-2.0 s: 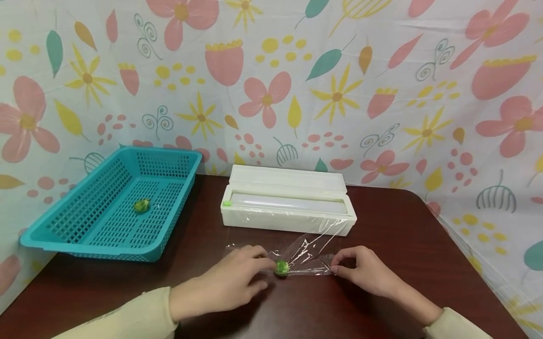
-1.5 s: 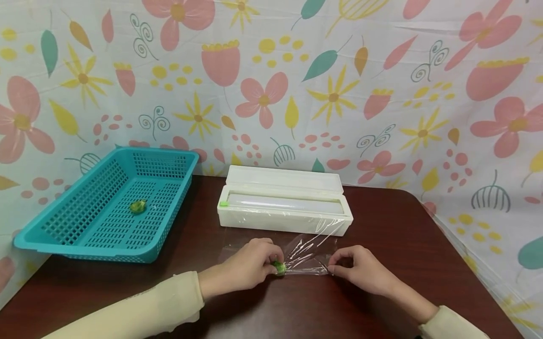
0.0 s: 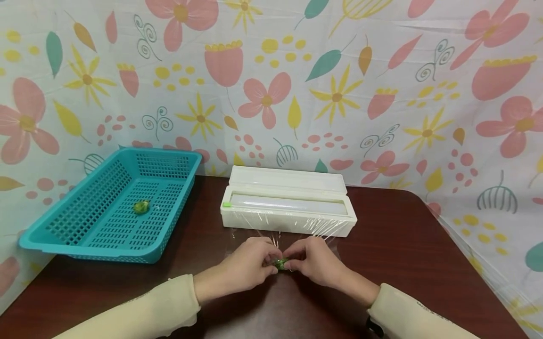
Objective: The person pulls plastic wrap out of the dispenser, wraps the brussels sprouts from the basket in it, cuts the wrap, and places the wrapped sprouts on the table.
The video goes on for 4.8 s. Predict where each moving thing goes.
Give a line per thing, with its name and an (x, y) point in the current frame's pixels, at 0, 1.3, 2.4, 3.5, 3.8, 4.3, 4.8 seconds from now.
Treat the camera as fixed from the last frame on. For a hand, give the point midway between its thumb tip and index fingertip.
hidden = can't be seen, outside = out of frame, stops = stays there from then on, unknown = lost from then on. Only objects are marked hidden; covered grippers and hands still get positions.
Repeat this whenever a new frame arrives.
brussels sprout: (281, 266) (283, 254) (280, 249) (283, 243) stops
left hand: (289, 266) (289, 254) (289, 255) (287, 244) stops
right hand: (291, 263) (292, 257) (290, 250) (292, 245) stops

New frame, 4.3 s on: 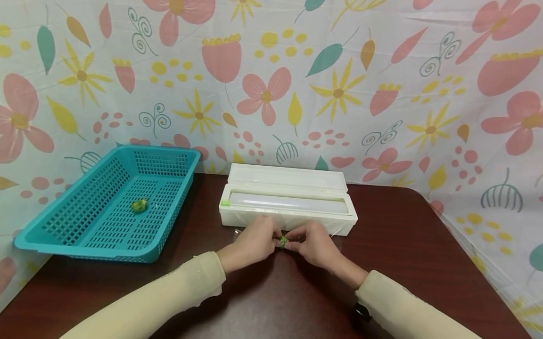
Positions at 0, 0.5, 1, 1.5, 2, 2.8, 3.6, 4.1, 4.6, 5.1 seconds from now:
green slide cutter: (226, 202) (226, 202) (226, 202) (226, 202) (226, 202) (225, 204) (228, 203) (231, 203) (249, 206) (271, 207)
left hand: (289, 243) (289, 242) (278, 237) (241, 213) (234, 203) (239, 200) stops
right hand: (293, 243) (294, 244) (297, 240) (285, 219) (258, 207) (235, 202) (237, 206) (242, 205) (259, 207) (280, 209)

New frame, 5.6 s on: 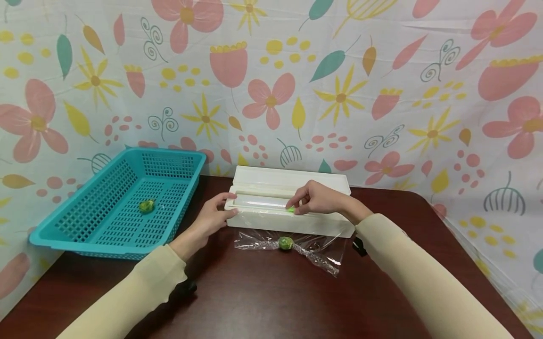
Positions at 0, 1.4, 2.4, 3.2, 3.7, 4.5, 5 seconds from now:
green slide cutter: (291, 209) (349, 215) (354, 216) stops
left hand: (244, 204) (244, 203) (242, 204) (241, 219) (247, 218) (245, 225) (244, 233)
right hand: (300, 211) (354, 217) (368, 212) (356, 229) (352, 224) (358, 234) (357, 247)

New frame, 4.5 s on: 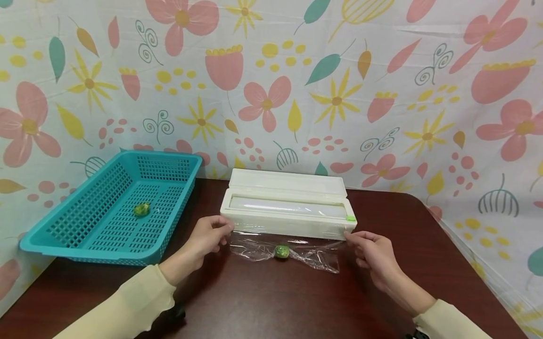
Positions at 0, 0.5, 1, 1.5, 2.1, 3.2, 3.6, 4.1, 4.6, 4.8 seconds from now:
sheet of clear plastic wrap: (286, 248) (287, 251) (287, 254) (286, 254) (289, 254) (283, 255) (282, 260) stops
left hand: (241, 228) (240, 236) (241, 243) (241, 242) (266, 241) (284, 257) (282, 261) stops
right hand: (354, 237) (354, 250) (354, 261) (351, 263) (338, 244) (297, 259) (296, 265) stops

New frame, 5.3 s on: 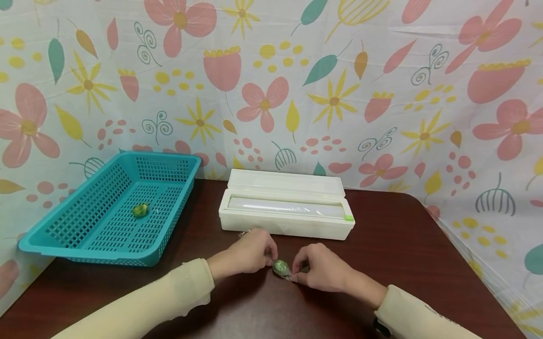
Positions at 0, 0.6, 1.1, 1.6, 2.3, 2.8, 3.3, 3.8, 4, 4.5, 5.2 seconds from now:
brussels sprout: (281, 268) (279, 282) stops
sheet of clear plastic wrap: (282, 269) (281, 287) (282, 287) (284, 289) (281, 280) (278, 261) stops
left hand: (281, 263) (281, 273) (288, 282) (292, 284) (289, 284) (291, 285) (285, 279) (291, 275) stops
right hand: (302, 278) (296, 303) (302, 306) (308, 320) (299, 289) (289, 256) (288, 260) (286, 264) (288, 264) (293, 260) (292, 257)

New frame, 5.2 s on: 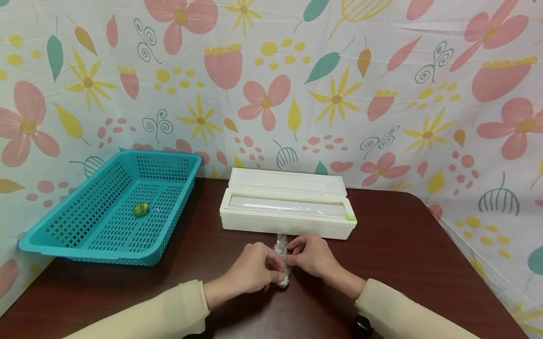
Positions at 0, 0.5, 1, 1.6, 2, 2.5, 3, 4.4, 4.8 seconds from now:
sheet of clear plastic wrap: (283, 262) (284, 263) (286, 261) (289, 273) (285, 278) (285, 282) (283, 288) (283, 282) (283, 283)
right hand: (294, 256) (292, 253) (297, 252) (299, 273) (299, 283) (297, 294) (296, 303) (290, 279) (290, 282)

